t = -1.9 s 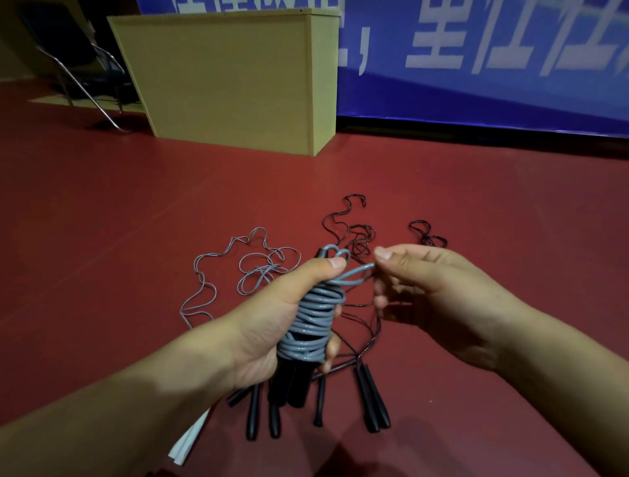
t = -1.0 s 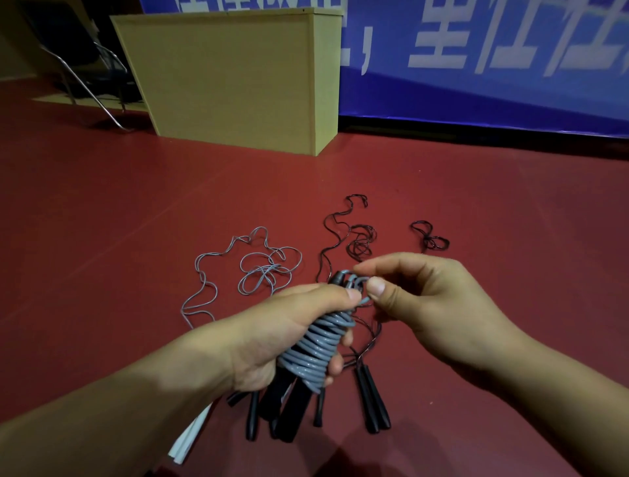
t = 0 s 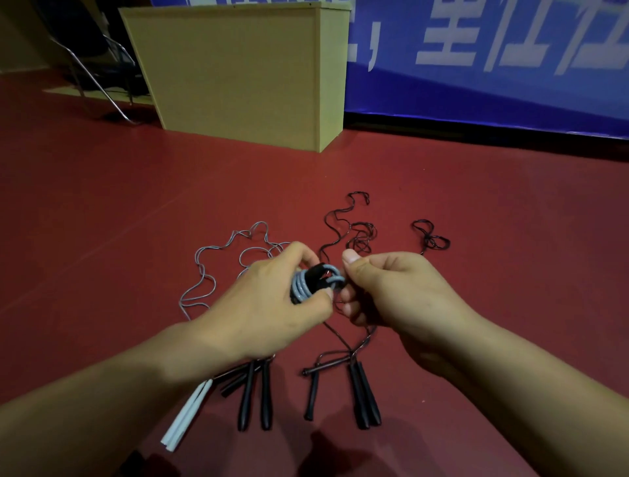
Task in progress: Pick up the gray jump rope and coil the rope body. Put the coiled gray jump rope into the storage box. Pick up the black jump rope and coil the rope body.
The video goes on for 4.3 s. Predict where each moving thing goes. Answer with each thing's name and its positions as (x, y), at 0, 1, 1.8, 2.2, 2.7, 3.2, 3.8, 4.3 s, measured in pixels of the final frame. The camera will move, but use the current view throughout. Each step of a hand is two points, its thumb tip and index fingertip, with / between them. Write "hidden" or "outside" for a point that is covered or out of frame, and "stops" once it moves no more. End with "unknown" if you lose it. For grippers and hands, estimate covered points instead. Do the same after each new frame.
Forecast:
gray jump rope with black handles: (311, 284) (388, 238) (27, 433) outside outside outside hidden hidden
left hand: (328, 294)/(318, 276) (405, 248)/(369, 227) (117, 336)/(112, 371) outside outside (135, 400)/(133, 414) (331, 322)/(318, 343) (347, 394)/(346, 406)
right hand: (340, 251)/(339, 286) (402, 201)/(400, 214) (109, 310)/(96, 324) outside outside (162, 382)/(156, 390) (346, 325)/(349, 335) (379, 403)/(378, 402)

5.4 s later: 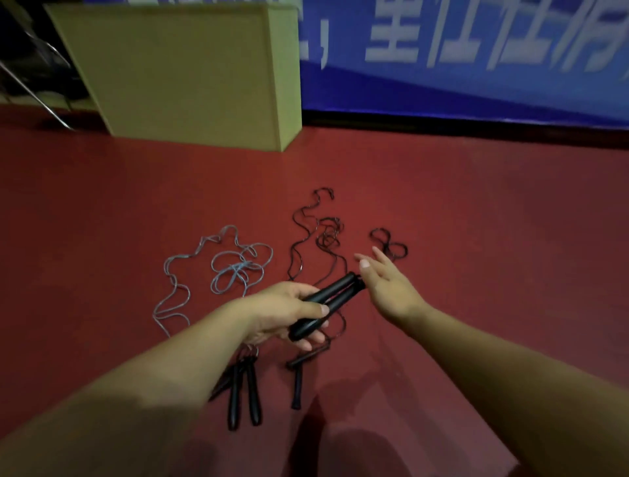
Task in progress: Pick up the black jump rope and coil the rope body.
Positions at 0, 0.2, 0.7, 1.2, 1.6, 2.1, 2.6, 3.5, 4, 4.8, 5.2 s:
black jump rope with thick handles: (329, 303) (335, 270) (328, 255) (300, 242) (264, 241) (272, 264) (311, 302) (310, 300) (306, 295) (311, 258) (282, 243)
left hand: (327, 310)/(333, 306) (329, 282)/(337, 274) (317, 269)/(331, 258) (336, 252)/(345, 260) (278, 231)/(288, 234) (267, 285)/(258, 288) (313, 309)/(302, 322) (308, 306)/(309, 315) (301, 306)/(306, 315) (315, 280)/(324, 288) (287, 250)/(291, 261)
right hand: (362, 259)/(353, 253) (372, 230)/(360, 255) (358, 207)/(347, 236) (343, 240)/(321, 249) (314, 286)/(304, 309) (350, 297)/(370, 306) (344, 283)/(336, 282) (360, 279)/(355, 275) (372, 252)/(384, 267) (337, 285)/(338, 297) (333, 299)/(337, 298)

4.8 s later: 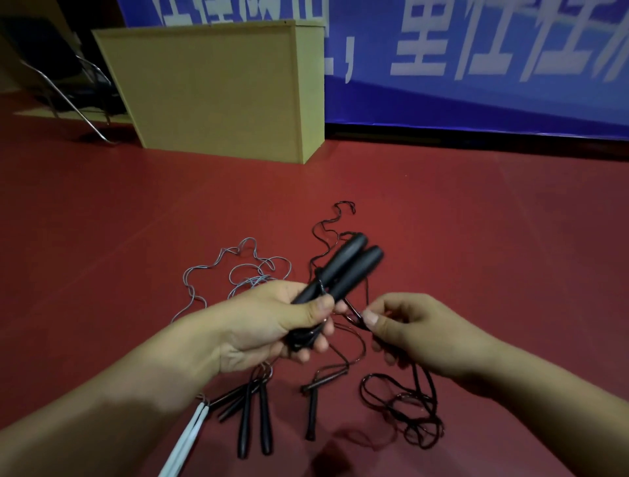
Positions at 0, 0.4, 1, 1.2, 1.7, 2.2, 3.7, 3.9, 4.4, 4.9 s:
black jump rope with thick handles: (332, 283) (301, 265) (343, 354) (362, 374) (381, 360) (333, 281) (369, 377) (379, 384) (368, 297) (321, 270)
left hand: (337, 313)/(347, 320) (307, 275)/(311, 286) (331, 373)/(318, 360) (349, 397)/(333, 384) (365, 398)/(355, 390) (335, 303)/(332, 314) (352, 401)/(329, 384) (363, 411)/(336, 394) (359, 326)/(365, 326) (322, 285)/(324, 294)
right hand: (361, 318)/(362, 331) (357, 334)/(361, 332) (352, 324)/(356, 336) (362, 319)/(370, 325) (369, 322)/(380, 323) (361, 312)/(357, 336) (366, 349)/(386, 330) (379, 350)/(376, 324) (371, 303)/(379, 325) (367, 309)/(377, 326)

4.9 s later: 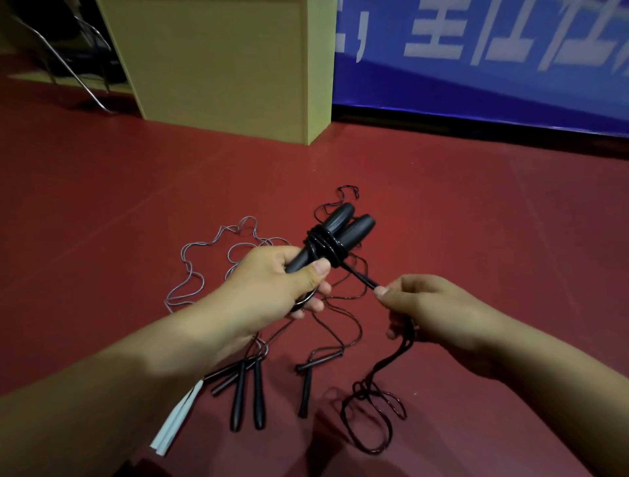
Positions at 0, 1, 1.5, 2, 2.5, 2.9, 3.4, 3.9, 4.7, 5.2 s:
black jump rope with thick handles: (326, 246) (358, 317) (374, 349) (392, 290) (335, 227) (319, 242) (318, 259) (353, 321) (383, 345) (373, 268)
left hand: (326, 261)/(328, 271) (344, 340)/(317, 323) (355, 372)/(342, 359) (376, 319)/(370, 321) (332, 250)/(330, 264) (313, 258)/(307, 273) (311, 273)/(303, 282) (335, 340)/(315, 329) (357, 368)/(354, 357) (363, 300)/(359, 306)
right hand: (371, 289)/(381, 306) (381, 293)/(380, 304) (379, 317)/(385, 308) (378, 290)/(382, 300) (382, 262)/(393, 282) (382, 273)/(402, 289) (371, 276)/(401, 300) (380, 285)/(384, 307) (392, 298)/(399, 307) (385, 285)/(380, 314)

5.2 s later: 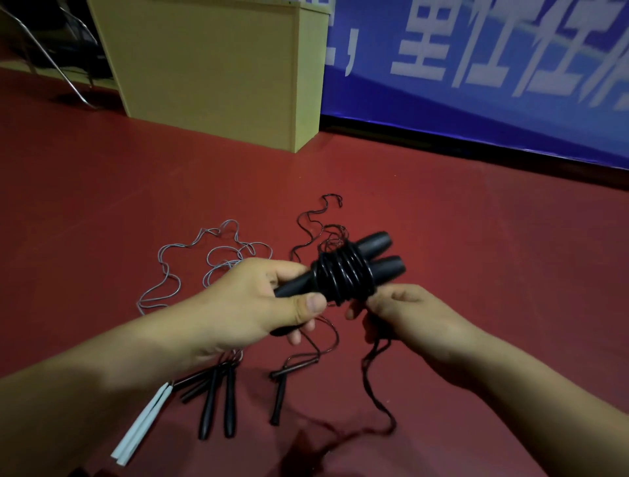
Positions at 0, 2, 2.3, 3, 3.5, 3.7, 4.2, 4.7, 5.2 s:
black jump rope with thick handles: (343, 273) (359, 301) (359, 265) (311, 273) (311, 319) (325, 342) (354, 370) (374, 309) (342, 274)
left hand: (331, 303)/(326, 309) (330, 340)/(335, 340) (327, 302)/(341, 301) (293, 294)/(282, 292) (287, 333)/(268, 331) (298, 353)/(282, 348) (316, 381)/(306, 376) (342, 326)/(328, 340) (317, 303)/(315, 305)

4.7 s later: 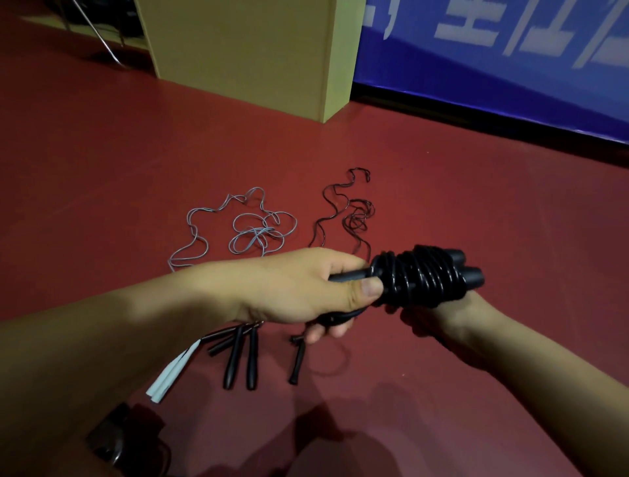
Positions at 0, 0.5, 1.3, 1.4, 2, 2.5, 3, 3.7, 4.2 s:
black jump rope with thick handles: (413, 278) (381, 242) (341, 236) (347, 239) (339, 258) (402, 310) (432, 304) (374, 217) (342, 223)
left hand: (385, 289)/(364, 304) (354, 268)/(352, 270) (329, 255)/(319, 257) (329, 259)/(319, 261) (327, 275)/(307, 283) (365, 328)/(353, 312) (378, 317)/(367, 321) (353, 240)/(343, 253) (317, 243)/(304, 249)
right hand: (390, 291)/(389, 297) (370, 270)/(374, 307) (369, 268)/(365, 279) (386, 254)/(382, 270) (377, 284)/(390, 299) (399, 253)/(408, 264) (408, 254)/(418, 268) (362, 282)/(364, 290) (353, 300)/(362, 315)

